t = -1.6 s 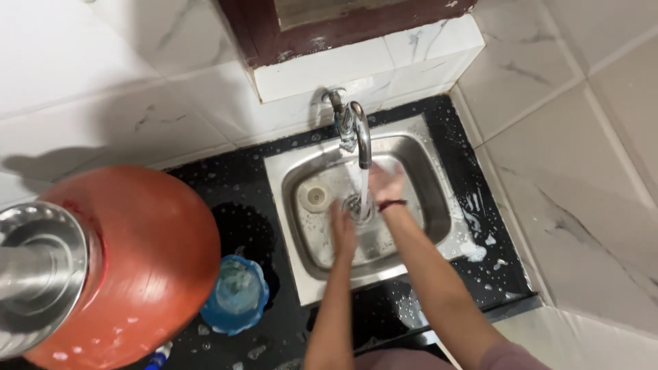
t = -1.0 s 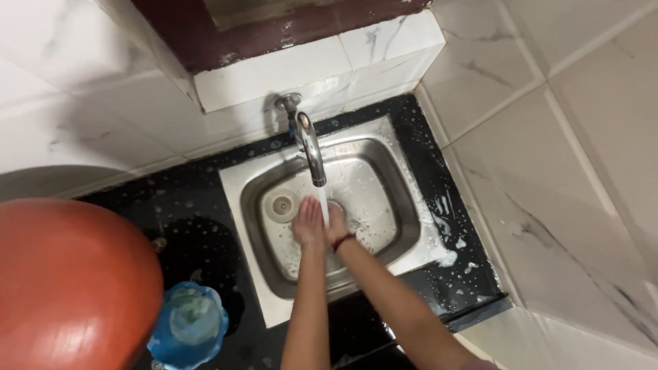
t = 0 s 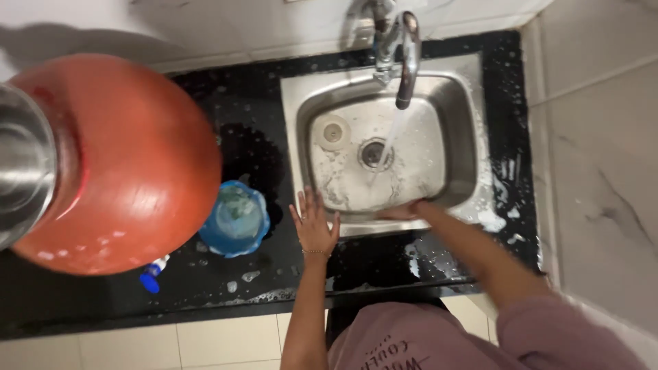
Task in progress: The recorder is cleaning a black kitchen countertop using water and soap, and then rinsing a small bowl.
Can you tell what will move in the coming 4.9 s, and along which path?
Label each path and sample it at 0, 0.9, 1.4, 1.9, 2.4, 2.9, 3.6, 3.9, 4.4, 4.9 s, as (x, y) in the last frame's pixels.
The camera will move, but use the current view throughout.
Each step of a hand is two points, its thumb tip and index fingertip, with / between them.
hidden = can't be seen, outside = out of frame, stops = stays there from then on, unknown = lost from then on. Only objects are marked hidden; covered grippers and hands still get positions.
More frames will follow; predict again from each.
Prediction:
round white drain strainer: (331, 132) (331, 132) (331, 132) (331, 132) (331, 132) (354, 146) (362, 159) (367, 158) stops
left hand: (338, 213)/(318, 192) (345, 217)/(341, 211) (347, 210)/(341, 211) (372, 114)/(380, 112) (331, 158)/(319, 149) (337, 157)/(338, 155) (346, 164)/(345, 165) (348, 162)/(347, 163) (345, 159)/(343, 162) (354, 156)/(350, 156)
right hand: (358, 215)/(360, 198) (397, 115)/(357, 122) (417, 91)/(409, 82) (414, 79)/(401, 79) (361, 88)/(382, 45) (363, 67)/(348, 77) (353, 69)/(339, 78) (352, 67)/(340, 77) (355, 66)/(344, 74) (376, 174)/(375, 146)

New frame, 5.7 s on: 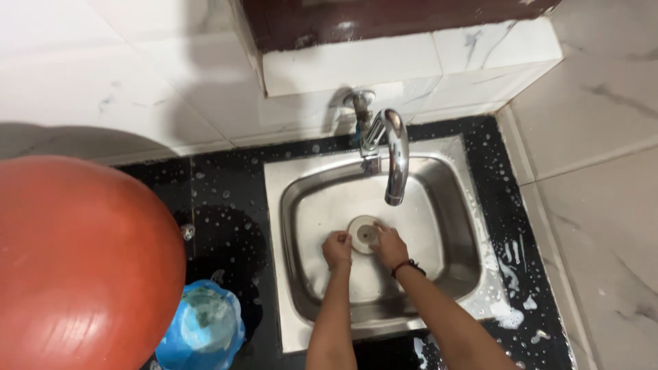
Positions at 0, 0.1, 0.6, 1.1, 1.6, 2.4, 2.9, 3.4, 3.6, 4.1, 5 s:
round white drain strainer: (365, 234) (366, 235) (365, 233) (367, 233) (366, 233) (369, 234) (398, 278) (396, 275) (381, 240) (365, 232) (366, 232)
left hand: (349, 237)/(346, 234) (350, 236)/(347, 229) (351, 241)/(349, 225) (356, 241)/(352, 225) (350, 237)/(348, 223) (353, 245)/(348, 234) (368, 284)/(370, 285) (364, 285)/(365, 288) (320, 284)/(315, 270) (297, 306)/(278, 279) (296, 304)/(279, 278)
right hand: (372, 247)/(373, 227) (374, 248)/(374, 227) (370, 247)/(373, 221) (373, 248)/(378, 222) (371, 247)/(374, 220) (388, 239)/(388, 224) (426, 283)/(432, 283) (422, 278)/(429, 277) (399, 250)/(402, 243) (377, 240)/(380, 239) (378, 243)/(388, 252)

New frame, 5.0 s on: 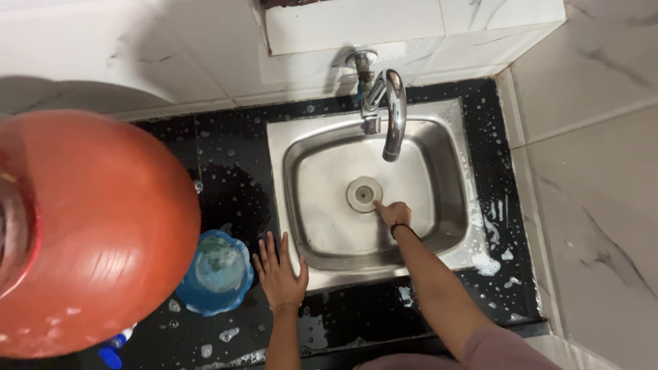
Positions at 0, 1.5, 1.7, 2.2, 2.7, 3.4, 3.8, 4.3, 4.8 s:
blue scalloped bowl with scrub pad: (215, 272) (393, 245) (473, 182) (539, 2) (548, 2) (496, 100) (498, 129) hidden hidden
left hand: (299, 257)/(283, 234) (356, 233)/(343, 212) (404, 210)/(398, 187) (391, 261)/(382, 256) (397, 270)/(388, 263) (402, 268)/(392, 261) (283, 286)/(279, 270) outside outside
right hand: (375, 205)/(384, 214) (431, 231)/(425, 244) (508, 175)/(487, 195) (556, 19)/(525, 42) (547, 28)/(520, 49) (480, 125)/(470, 130) (312, 250)/(311, 240) outside outside

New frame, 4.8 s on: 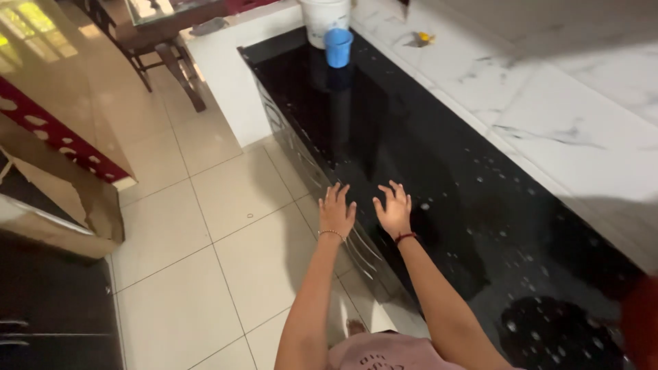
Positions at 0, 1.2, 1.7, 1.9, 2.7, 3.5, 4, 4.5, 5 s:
blue plastic mug: (338, 48) (353, 57) (328, 48) (315, 47) (323, 46) (318, 69) (391, 130) (387, 90) (353, 52)
white bucket with floral print: (325, 18) (325, 18) (325, 18) (325, 18) (325, 18) (325, 18) (325, 18) (325, 18) (337, 5)
left hand: (354, 204)/(347, 185) (284, 38)/(283, 30) (283, 50)/(285, 39) (266, 55)/(280, 40) (330, 70)/(340, 55) (268, 62)/(293, 54) (364, 166)/(376, 163) (369, 77)/(371, 77) (317, 6)/outside
right hand: (375, 198)/(381, 185) (351, 53)/(364, 66) (328, 36)/(335, 42) (315, 35)/(324, 43) (328, 33)/(332, 40) (332, 74)/(323, 72) (378, 149)/(371, 136) (385, 106)/(373, 104) (358, 53)/(354, 55)

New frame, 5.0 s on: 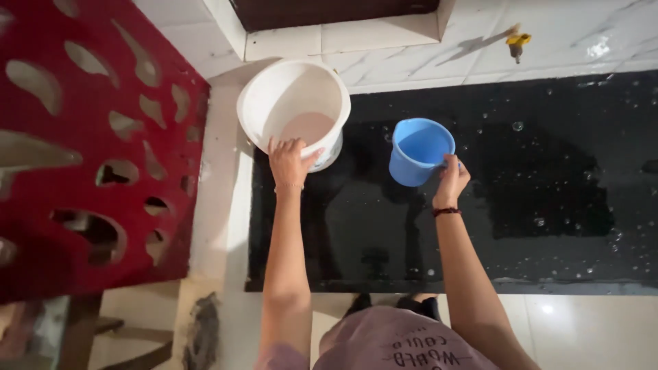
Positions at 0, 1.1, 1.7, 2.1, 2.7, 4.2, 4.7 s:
blue plastic mug: (421, 152) (508, 155) (639, 173) (645, 145) outside outside outside
white bucket with floral print: (295, 113) (438, 166) (560, 145) (551, 143) outside outside outside
left hand: (318, 154)/(298, 140) (518, 149)/(486, 120) outside/(657, 112) outside/(653, 108) outside outside outside
right hand: (450, 152)/(445, 158) (504, 169)/(491, 164) (635, 178)/(612, 165) (657, 168)/(619, 167) outside outside outside

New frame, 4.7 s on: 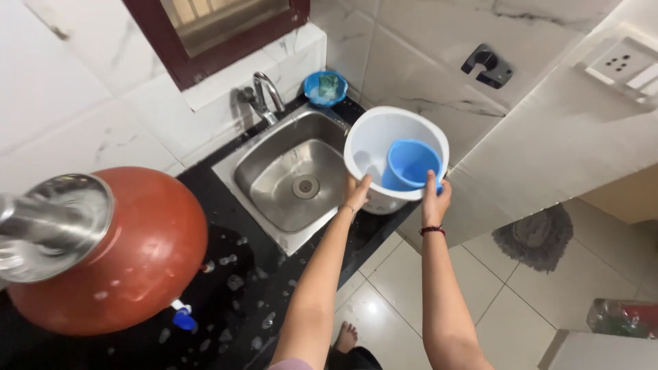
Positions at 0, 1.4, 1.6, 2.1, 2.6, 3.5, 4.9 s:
left hand: (371, 176)/(356, 164) outside outside outside outside outside outside
right hand: (432, 172)/(432, 182) outside outside outside outside outside outside

